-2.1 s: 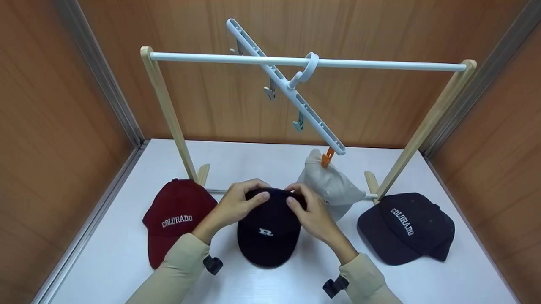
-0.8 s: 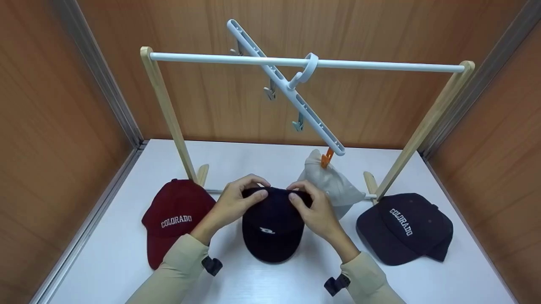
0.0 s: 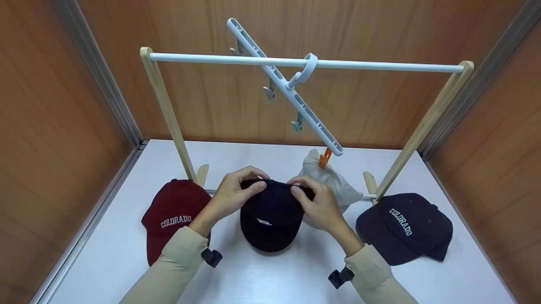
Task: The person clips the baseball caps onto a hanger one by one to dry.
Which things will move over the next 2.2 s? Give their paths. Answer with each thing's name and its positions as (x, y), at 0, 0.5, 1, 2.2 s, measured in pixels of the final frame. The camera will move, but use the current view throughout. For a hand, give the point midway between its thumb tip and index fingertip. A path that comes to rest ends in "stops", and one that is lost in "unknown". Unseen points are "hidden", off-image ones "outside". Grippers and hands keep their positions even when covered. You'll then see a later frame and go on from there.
black baseball cap with letter R: (271, 215) (272, 209) (271, 199) (276, 185)
left hand: (264, 182) (264, 174) (265, 163) (269, 150)
right hand: (286, 186) (288, 180) (289, 171) (296, 158)

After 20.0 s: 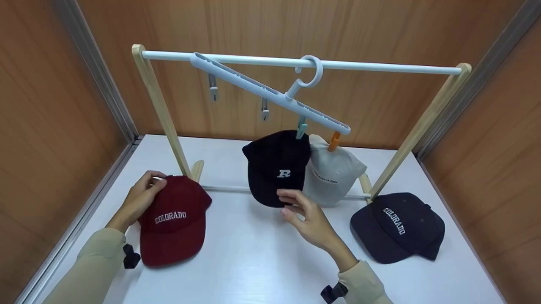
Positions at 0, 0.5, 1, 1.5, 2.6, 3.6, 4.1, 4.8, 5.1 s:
red Colorado baseball cap: (173, 220) (174, 223) (175, 224) (176, 223) (184, 223) (212, 227) (226, 223) (235, 220) (238, 217)
left hand: (162, 177) (161, 180) (166, 180) (170, 179) (191, 185) (218, 194) (226, 194) (230, 192) (231, 190)
right hand: (276, 203) (270, 205) (267, 206) (264, 205) (254, 202) (242, 195) (247, 197) (251, 193) (253, 191)

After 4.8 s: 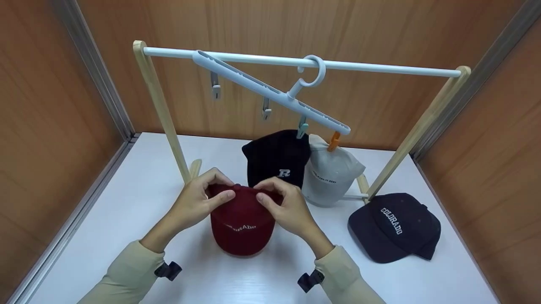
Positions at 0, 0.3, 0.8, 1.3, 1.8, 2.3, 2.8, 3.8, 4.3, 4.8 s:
red Colorado baseball cap: (243, 220) (244, 216) (245, 212) (247, 203) (249, 192) (252, 184) (254, 180) (251, 175) stops
left hand: (231, 191) (231, 189) (232, 184) (233, 173) (238, 158) (241, 148) (242, 144) (244, 138) stops
right hand: (252, 193) (253, 191) (254, 185) (259, 175) (264, 163) (267, 153) (267, 148) (270, 131) (264, 111) (260, 104)

